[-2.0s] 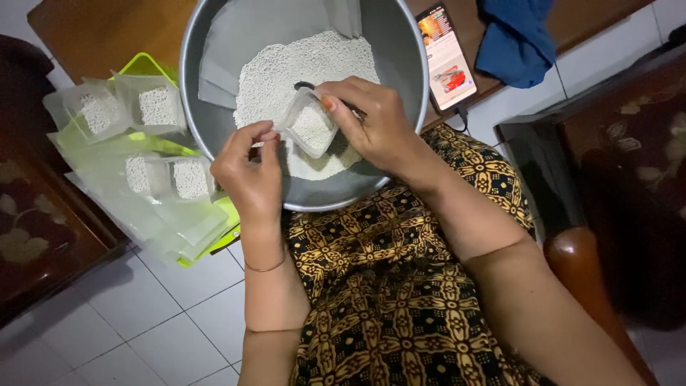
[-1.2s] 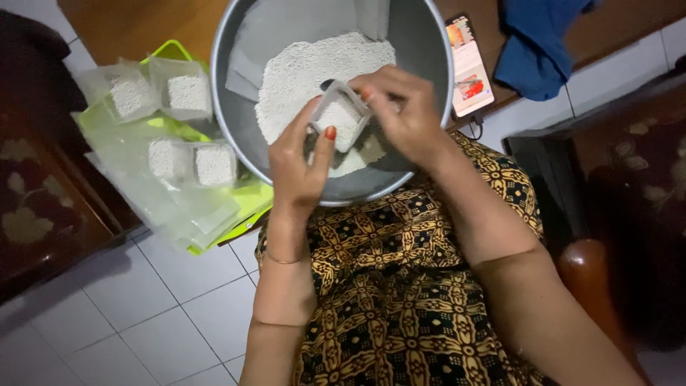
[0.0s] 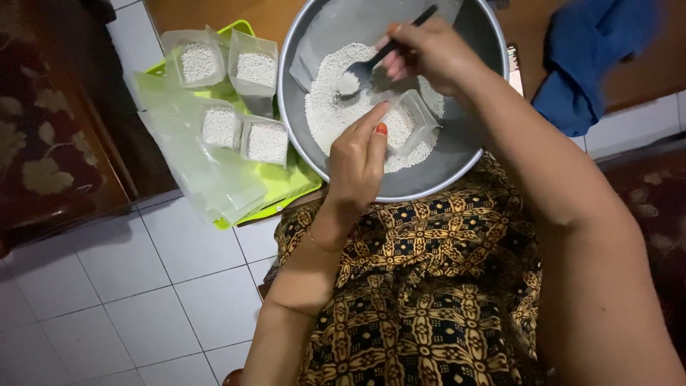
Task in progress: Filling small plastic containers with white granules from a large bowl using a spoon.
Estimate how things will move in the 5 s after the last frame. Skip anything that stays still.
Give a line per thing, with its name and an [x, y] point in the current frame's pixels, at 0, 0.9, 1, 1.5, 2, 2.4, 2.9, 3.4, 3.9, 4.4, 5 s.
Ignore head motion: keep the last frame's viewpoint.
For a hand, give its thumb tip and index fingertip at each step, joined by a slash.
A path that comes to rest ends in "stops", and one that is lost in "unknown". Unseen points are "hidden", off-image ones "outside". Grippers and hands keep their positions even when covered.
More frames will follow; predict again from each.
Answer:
black spoon: [389, 47] [487, 78] [490, 48] [375, 35] [398, 31] [483, 30] [476, 70] [378, 40] [399, 28] [485, 40] [376, 37]
right hand: [390, 29]/[377, 47] [492, 62]/[470, 70] [492, 24]/[470, 42] [372, 23]/[370, 39] [404, 3]/[391, 27] outside/[477, 22] [471, 60]/[458, 68] [371, 29]/[369, 36] [410, 0]/[395, 22] [493, 8]/[470, 37] [370, 25]/[366, 39]

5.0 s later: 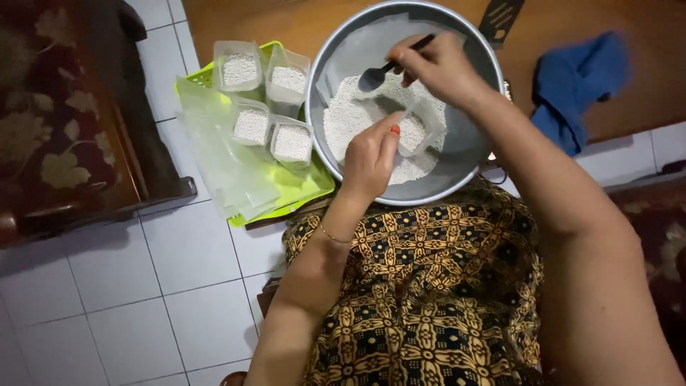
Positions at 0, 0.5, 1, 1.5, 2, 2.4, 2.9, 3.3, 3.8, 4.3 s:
black spoon: [397, 61] [381, 67] [456, 46] [460, 113] [468, 98] [394, 60] [386, 68] [441, 48] [474, 106] [392, 63]
left hand: [390, 131]/[403, 113] [391, 129]/[406, 113] [392, 130]/[407, 127] [391, 130]/[406, 110] [401, 137]/[409, 105] [407, 167]/[408, 105] [411, 162]/[405, 111] [409, 158]/[410, 107] [401, 154]/[410, 113] [408, 159]/[410, 117]
right hand: [392, 51]/[387, 64] [374, 55]/[374, 70] [466, 20]/[452, 42] [445, 114]/[439, 110] [461, 95]/[459, 102] [394, 52]/[390, 58] [385, 54]/[379, 68] [451, 26]/[438, 43] [467, 105]/[460, 107] [392, 52]/[389, 62]

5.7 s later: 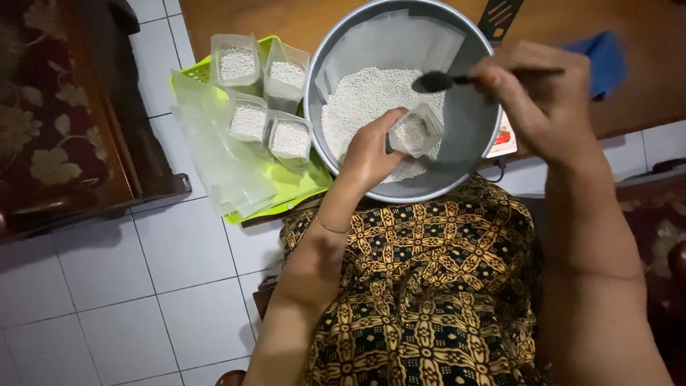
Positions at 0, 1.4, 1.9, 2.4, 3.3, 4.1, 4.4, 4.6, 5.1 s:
black spoon: [482, 77] [466, 94] [439, 83] [418, 74] [395, 75] [475, 95] [404, 60] [377, 64] [400, 62]
left hand: [407, 156]/[408, 111] [418, 148]/[413, 105] [423, 148]/[415, 108] [416, 155]/[413, 107] [411, 161]/[412, 109] [407, 154]/[405, 109] stops

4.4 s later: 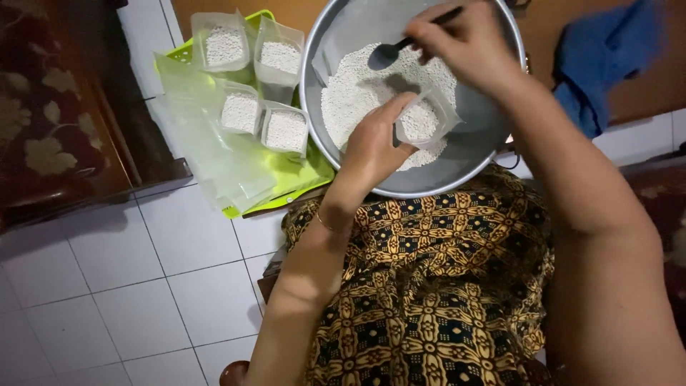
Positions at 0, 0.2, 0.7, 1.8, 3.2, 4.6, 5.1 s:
black spoon: [412, 39] [382, 41] [408, 40] [458, 33] [519, 53] [402, 43] [511, 30]
left hand: [414, 147]/[416, 91] [415, 147]/[415, 95] [417, 147]/[412, 93] [416, 148]/[414, 93] [420, 143]/[408, 94] [422, 147]/[413, 99] [428, 142]/[408, 93]
right hand: [409, 26]/[409, 34] [376, 30]/[382, 46] [412, 17]/[419, 46] [461, 14]/[454, 32] [533, 28]/[516, 53] [404, 25]/[396, 41] [530, 1]/[515, 27]

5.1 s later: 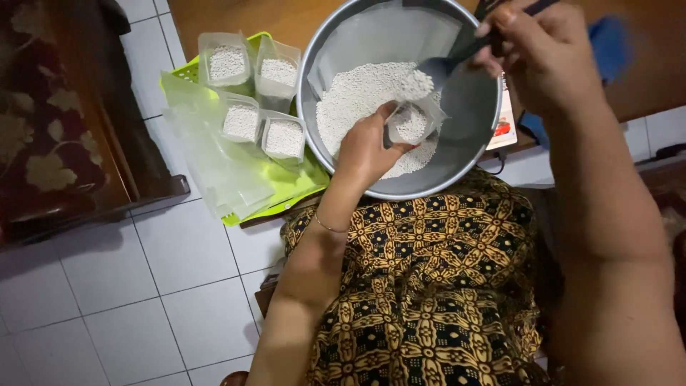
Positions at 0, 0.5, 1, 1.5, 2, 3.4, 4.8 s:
small clear plastic container with liner: [414, 121] [410, 122] [427, 133] [420, 127] [417, 119] [417, 126] [416, 129]
black spoon: [482, 42] [493, 68] [379, 71] [389, 61] [502, 56] [372, 65] [374, 77]
left hand: [416, 145]/[395, 102] [416, 148]/[399, 101] [420, 162]/[418, 110] [416, 154]/[410, 100] [424, 146]/[407, 98] [422, 154]/[410, 102] [421, 156]/[405, 104]
right hand: [496, 17]/[485, 39] [491, 56]/[478, 63] [373, 60]/[378, 78] [390, 44]/[387, 61] [506, 39]/[491, 55] [371, 50]/[368, 61] [371, 69]/[369, 74]

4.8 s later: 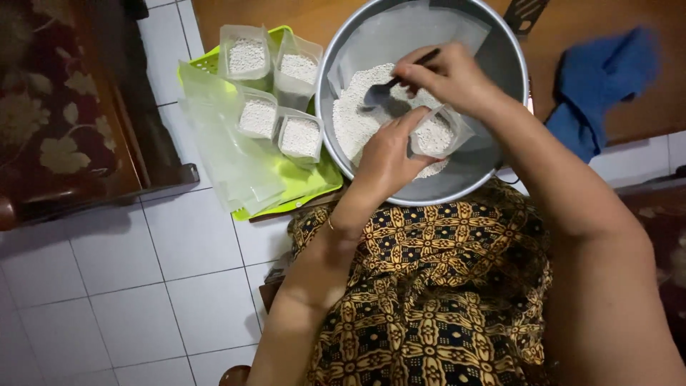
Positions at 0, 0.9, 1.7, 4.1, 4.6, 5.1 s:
black spoon: [400, 78] [434, 49] [537, 83] [462, 63] [405, 69] [396, 75]
left hand: [442, 162]/[429, 108] [444, 160]/[428, 106] [446, 155]/[427, 103] [449, 157]/[451, 103] [436, 165]/[445, 109] [432, 161]/[441, 108]
right hand: [398, 71]/[395, 75] [444, 26]/[430, 42] [543, 73]/[531, 74] [484, 58]/[477, 85] [398, 62]/[397, 66] [392, 65]/[391, 75]

